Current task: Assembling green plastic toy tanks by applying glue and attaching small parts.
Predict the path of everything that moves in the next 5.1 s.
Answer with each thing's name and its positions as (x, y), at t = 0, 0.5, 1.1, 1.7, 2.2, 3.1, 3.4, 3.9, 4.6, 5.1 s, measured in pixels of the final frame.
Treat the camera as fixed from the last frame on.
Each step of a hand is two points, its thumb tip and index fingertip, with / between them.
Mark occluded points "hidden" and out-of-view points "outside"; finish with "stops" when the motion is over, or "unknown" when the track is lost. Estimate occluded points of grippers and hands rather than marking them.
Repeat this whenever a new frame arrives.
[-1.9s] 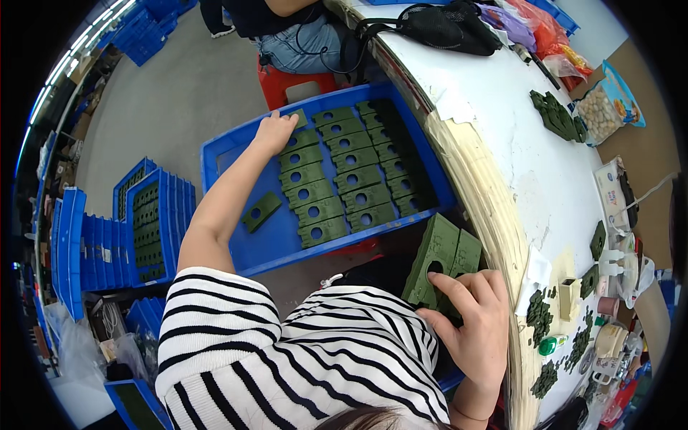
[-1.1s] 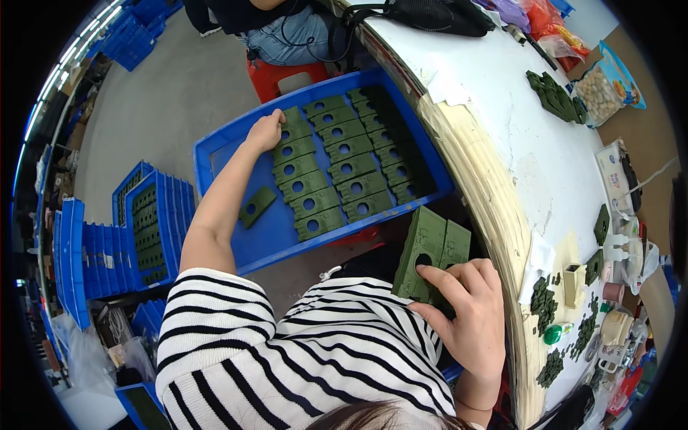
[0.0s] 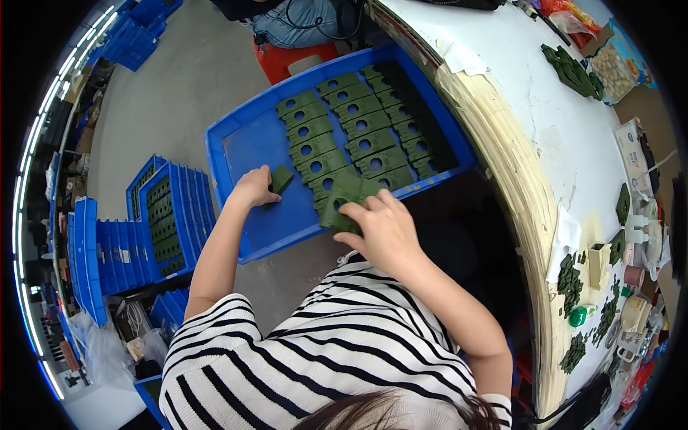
green toy tank hull: (341, 201) (272, 203) (286, 199) (283, 197) (287, 204) (285, 204) (285, 204) (285, 204) (285, 204) hidden
green toy tank hull: (368, 197) (297, 202) (304, 213) (292, 224) (292, 224) (292, 224) (292, 224) (292, 224) (292, 224) hidden
green toy tank hull: (277, 182) (273, 179) (260, 179) (260, 179) (260, 179) (267, 175) (268, 182) (275, 187) (279, 180) hidden
left hand: (277, 203)/(265, 182) (266, 181)/(255, 185) (272, 203)/(274, 193) (272, 200)/(276, 187) (276, 202)/(274, 192) (267, 185)/(263, 169) (264, 181)/(262, 166) (269, 191)/(255, 183) (273, 185)/(250, 168) (437, 195)/(437, 139)
right hand: (344, 238)/(348, 213) (264, 240)/(275, 224) (268, 236)/(283, 228) (343, 262)/(350, 253) (353, 277)/(360, 267) (370, 280)/(373, 271) (369, 279)/(372, 270) (366, 281)/(371, 272) (383, 277)/(385, 264) (485, 311)/(494, 300)

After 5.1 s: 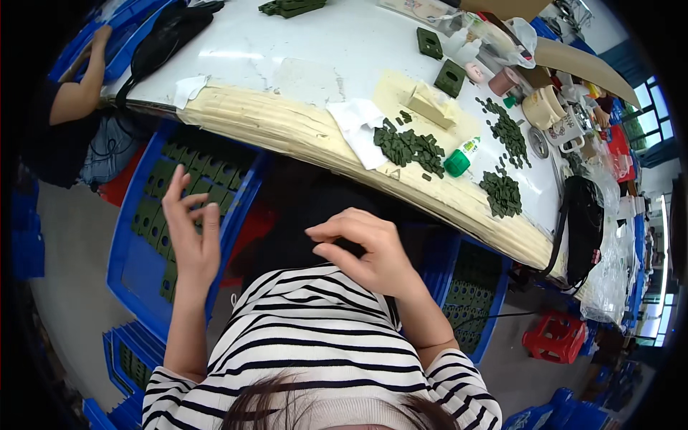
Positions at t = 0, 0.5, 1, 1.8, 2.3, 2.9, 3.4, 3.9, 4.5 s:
green toy tank hull: hidden hidden hidden hidden hidden outside (339, 27) (361, 24) (429, 30)
pile of green toy tank hulls: (292, 6) (292, 6) (292, 6) (292, 6) (292, 6) (281, 5) (283, 22) (294, 29) (294, 29)
white and green glue bottle: (461, 157) (461, 157) (461, 157) (461, 157) (461, 157) (461, 157) (461, 157) (461, 157) (618, 144)
left hand: (209, 204)/(179, 171) (326, 60)/(309, 36) (317, 55)/(305, 45) (598, 245)/(571, 263) (438, 58)/(438, 55) (332, 9)/outside (343, 45)/(340, 24) (350, 39)/(361, 1) (408, 41)/(415, 5)
right hand: (320, 249)/(318, 234) (515, 195)/(514, 192) (503, 185)/(502, 187) (510, 184)/(509, 191) (515, 196)/(511, 196) (514, 193)/(509, 195) (513, 194)/(509, 196) (493, 176)/(488, 154) (612, 141)/(621, 138)

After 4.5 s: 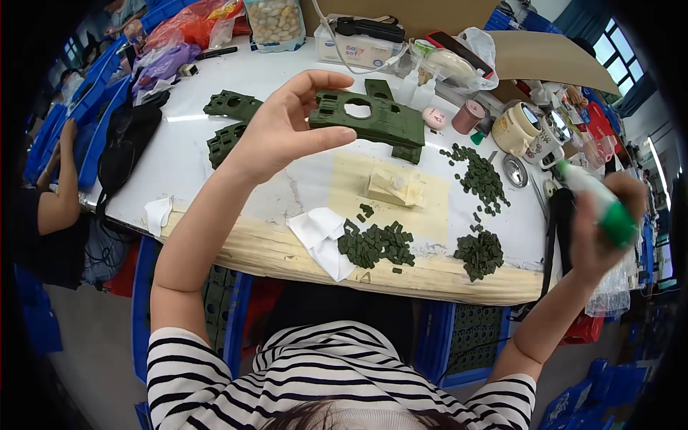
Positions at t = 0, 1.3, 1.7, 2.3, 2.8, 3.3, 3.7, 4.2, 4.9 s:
green toy tank hull: (365, 117) (380, 142) (375, 142) (372, 165) stops
white and green glue bottle: (597, 201) (466, 147) (460, 149) (456, 155) (449, 159) stops
left hand: (344, 145)/(345, 83) (366, 178)/(362, 115) (374, 157)/(370, 117) (366, 191)/(367, 141) stops
right hand: (590, 193)/(601, 184) (496, 150)/(443, 144) (481, 148)/(443, 143) (446, 164)/(442, 144) (436, 169)/(438, 147) stops

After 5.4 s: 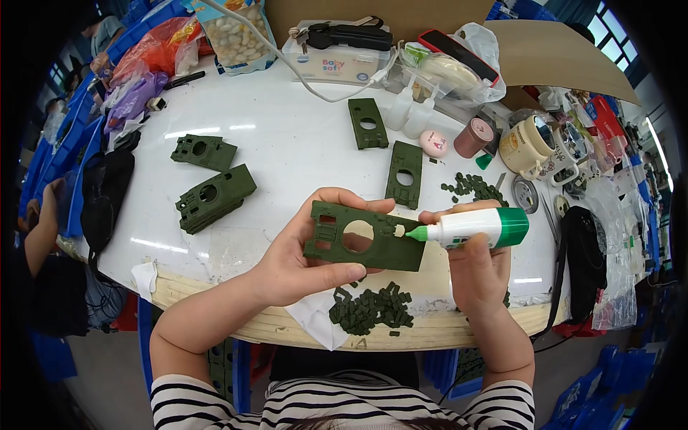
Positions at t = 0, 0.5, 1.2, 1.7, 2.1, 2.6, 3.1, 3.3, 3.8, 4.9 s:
green toy tank hull: (364, 236) (371, 272) (380, 292) stops
white and green glue bottle: (471, 228) (482, 232) (447, 246) (446, 246) (446, 247) (448, 245) (444, 251) (444, 251) (443, 251) (444, 257)
left hand: (361, 270)/(360, 200) (349, 245)/(394, 234) (367, 276)/(403, 264) stops
right hand: (471, 238)/(455, 206) (493, 248)/(463, 210) (432, 266)/(429, 222) (430, 267)/(428, 222) (428, 266)/(428, 224) (436, 265)/(430, 224) (428, 274)/(425, 229) unknown

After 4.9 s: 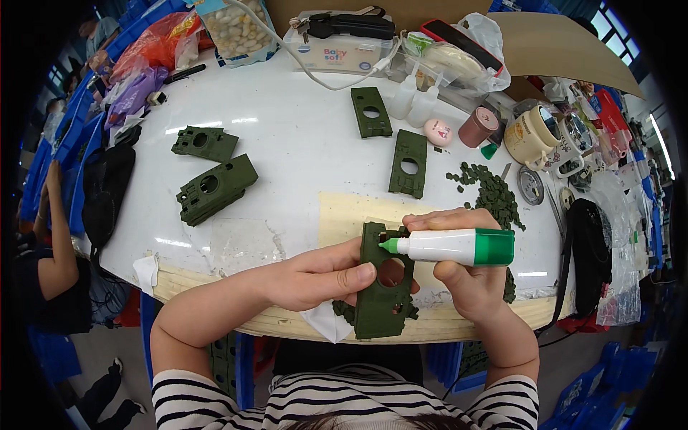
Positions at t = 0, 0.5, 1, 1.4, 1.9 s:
white and green glue bottle: (450, 246) (451, 247) (481, 221) (479, 223) (476, 226)
right hand: (439, 270)/(430, 222) (429, 273)/(426, 221) (479, 235)/(461, 204) (475, 235)/(464, 202) (466, 239)/(463, 204)

